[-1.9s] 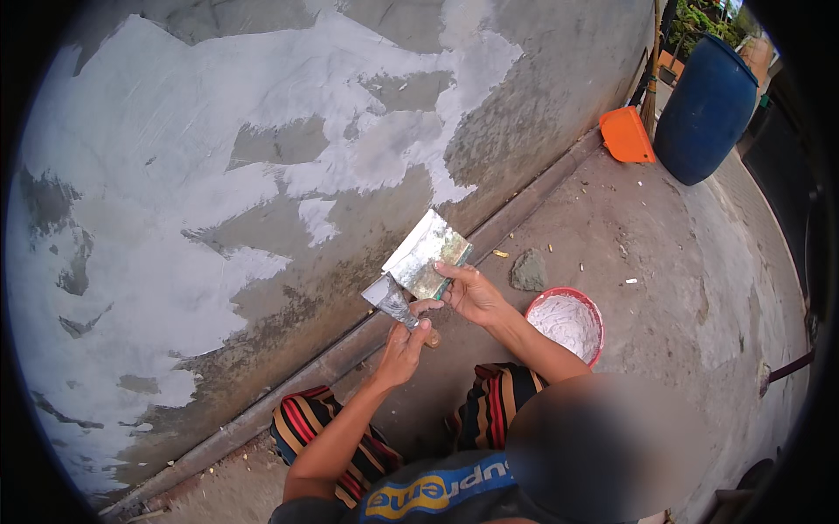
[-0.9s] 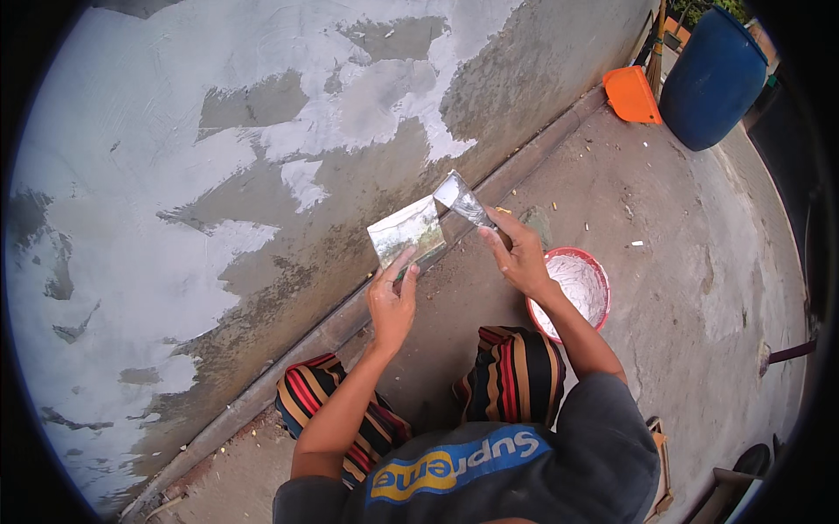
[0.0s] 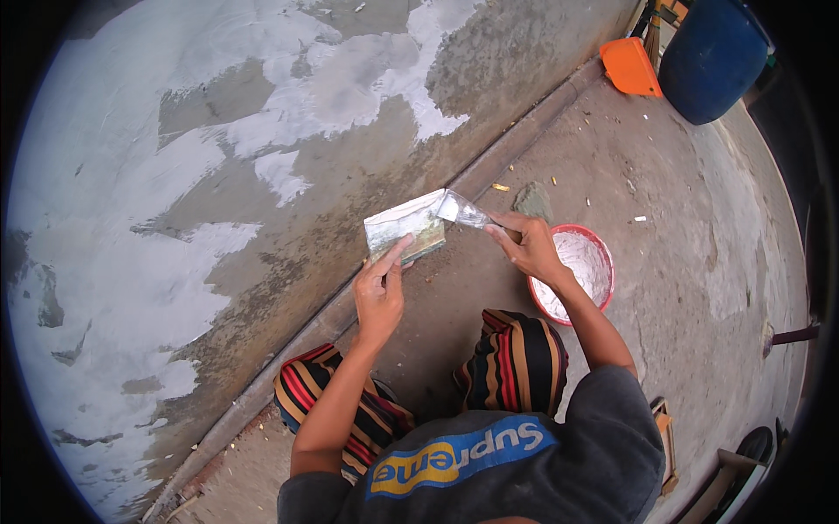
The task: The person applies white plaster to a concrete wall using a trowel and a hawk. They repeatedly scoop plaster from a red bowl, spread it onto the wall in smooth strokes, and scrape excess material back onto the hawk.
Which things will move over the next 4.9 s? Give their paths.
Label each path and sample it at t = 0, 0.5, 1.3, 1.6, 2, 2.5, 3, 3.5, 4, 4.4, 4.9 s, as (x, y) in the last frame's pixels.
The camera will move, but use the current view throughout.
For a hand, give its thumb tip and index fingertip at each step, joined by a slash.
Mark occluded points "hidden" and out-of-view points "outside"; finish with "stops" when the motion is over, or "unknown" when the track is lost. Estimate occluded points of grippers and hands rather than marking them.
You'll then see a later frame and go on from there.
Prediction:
wide rectangular metal scraper: (405, 228) (404, 225) (406, 236) (406, 240) (423, 250) (425, 249) (428, 254) (410, 245) (407, 245) (418, 251) (421, 253)
narrow putty knife with wooden handle: (480, 219) (478, 217) (464, 221) (453, 226) (439, 184) (485, 221) (459, 236) (488, 234) (479, 224) (466, 234) (464, 235)
left hand: (397, 257)/(407, 234) (397, 254)/(407, 234) (395, 263)/(410, 249) (392, 267)/(406, 261) (409, 274)/(418, 277) (406, 264)/(399, 265) (412, 272)/(403, 272) (393, 262)/(383, 263) (390, 262)/(380, 262) (397, 266)/(388, 266) (401, 267)/(392, 267)
right hand: (490, 230)/(488, 215) (487, 228)/(485, 211) (472, 228)/(468, 212) (461, 234)/(454, 218) (448, 200)/(446, 178) (490, 233)/(488, 217) (473, 241)/(466, 228) (503, 242)/(500, 235) (494, 231)/(489, 224) (484, 240)/(479, 232) (481, 243)/(477, 234)

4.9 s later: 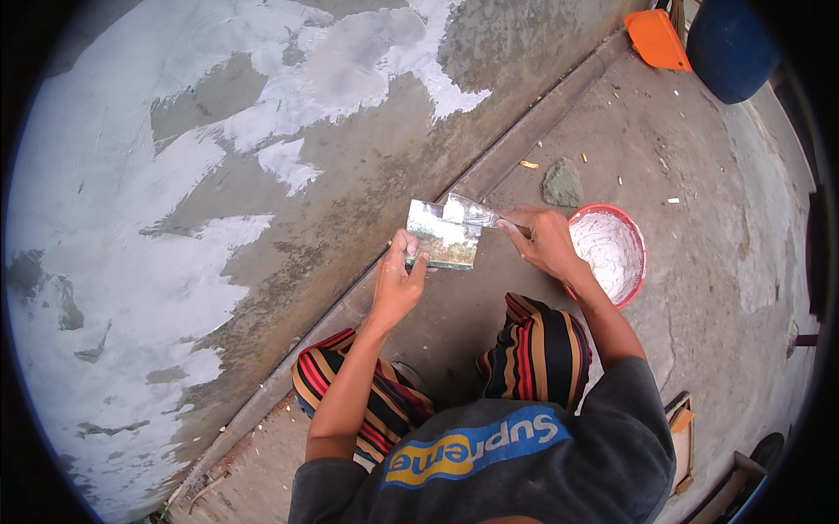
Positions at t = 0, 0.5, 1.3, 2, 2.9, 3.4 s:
wide rectangular metal scraper: (442, 237) (438, 239) (430, 238) (439, 240) (431, 250) (394, 242)
narrow putty knife with wooden handle: (488, 217) (465, 198) (468, 214) (476, 212) (476, 224) (484, 247)
left hand: (422, 252)/(411, 252) (420, 258)/(409, 253) (414, 255)/(402, 252) (420, 255)/(410, 251) (398, 229)/(403, 214) (367, 221)/(377, 212)
right hand: (505, 225)/(501, 216) (482, 209)/(477, 199) (484, 220)/(480, 212) (490, 219)/(488, 210) (485, 225)/(488, 232) (489, 250)/(500, 253)

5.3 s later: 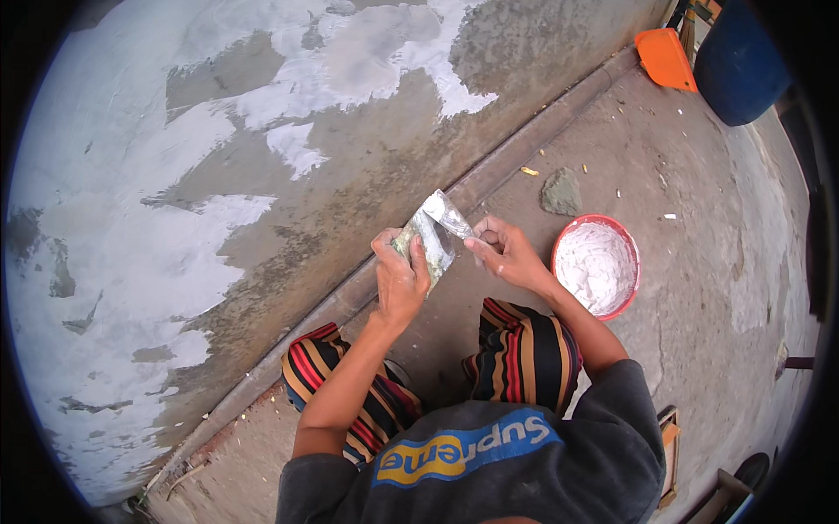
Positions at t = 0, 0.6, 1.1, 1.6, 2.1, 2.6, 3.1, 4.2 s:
wide rectangular metal scraper: (423, 245) (415, 234) (408, 243) (416, 255) (419, 257) (419, 258) (390, 240) (411, 222)
narrow putty knife with wooden handle: (463, 229) (467, 230) (467, 244) (460, 239) (464, 237) (469, 235) (477, 201) outside
left hand: (414, 237)/(391, 227) (409, 227)/(386, 218) (402, 228)/(382, 215) (407, 234)/(388, 219) (416, 242)/(398, 225) (413, 239)/(396, 223) (387, 225)/(410, 222) (396, 215)/(392, 208)
right hand: (467, 243)/(474, 244) (473, 244)/(480, 245) (474, 255)/(482, 250) (470, 256)/(476, 253) (471, 251)/(477, 248) (475, 246)/(482, 244) (489, 217)/(487, 196) (479, 4)/outside

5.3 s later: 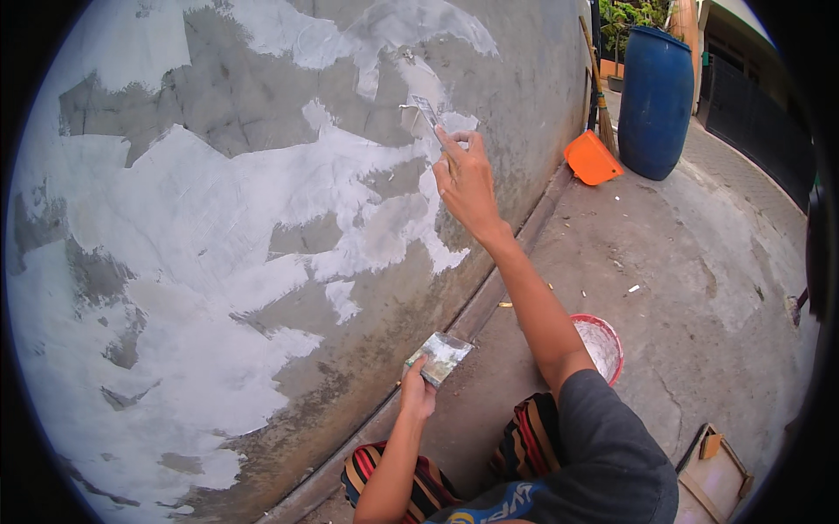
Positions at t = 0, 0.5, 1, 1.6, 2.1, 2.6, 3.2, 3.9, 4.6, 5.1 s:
narrow putty knife with wooden handle: (435, 123) (438, 150) (449, 156) (449, 163) (446, 164) (456, 151) (456, 159) (463, 160) (458, 166) (461, 167)
right hand: (441, 164)/(435, 130) (453, 191)/(443, 160) (460, 192)/(454, 157) (463, 200)/(454, 165) (467, 195)/(453, 164) (475, 179)/(461, 150) (469, 193)/(460, 159) (481, 192)/(469, 160) (470, 200)/(463, 167) (476, 204)/(467, 169)

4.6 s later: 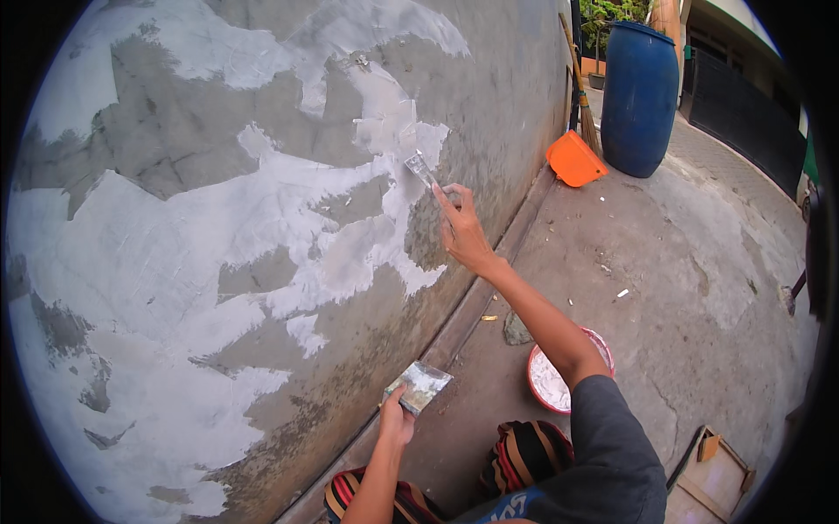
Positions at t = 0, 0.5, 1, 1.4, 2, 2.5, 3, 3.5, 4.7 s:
wide rectangular metal scraper: (418, 388) (419, 386) (418, 385) (421, 384) (419, 383) (420, 383) (420, 384) (410, 377) (393, 381)
narrow putty knife with wooden handle: (429, 178) (432, 180) (403, 123) (416, 159) (411, 105) (401, 177) (369, 163) (427, 296) (412, 361)
left hand: (401, 383)/(408, 377) (402, 381)/(409, 375) (401, 382)/(408, 376) (404, 381)/(409, 375) (404, 381)/(408, 375) (404, 380)/(408, 374) (404, 381)/(407, 375) (389, 376)/(388, 362) (389, 389)/(408, 373)
right hand: (444, 215)/(434, 179) (450, 220)/(438, 183) (422, 171)/(411, 131) (435, 203)/(425, 164) (429, 144)/(420, 115) (421, 221)/(410, 182) (379, 217)/(373, 170) (447, 302)/(423, 282) (444, 379)/(416, 365)

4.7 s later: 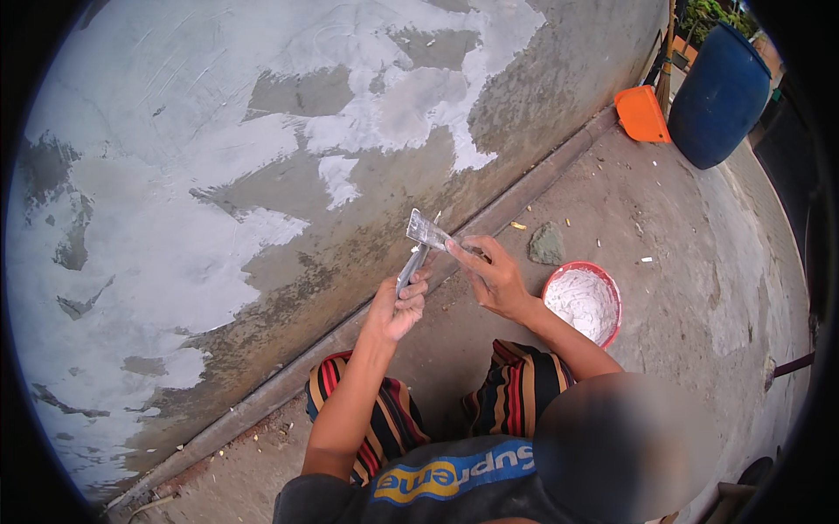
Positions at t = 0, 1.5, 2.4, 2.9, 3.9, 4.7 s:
wide rectangular metal scraper: (416, 259) (434, 287) (437, 308) (435, 308) (440, 311) (437, 315)
narrow putty knife with wooden handle: (444, 241) (507, 279) (507, 106) (466, 14) outside outside
left hand: (409, 267)/(433, 255) (426, 273)/(433, 270) (428, 295)/(424, 270) (436, 303)/(428, 270) (438, 301)/(438, 275) (435, 305)/(436, 279)
right hand: (471, 271)/(449, 247) (519, 281)/(505, 274) (526, 119)/(506, 89) (459, 44)/(469, 12) (370, 11)/outside (395, 16)/outside

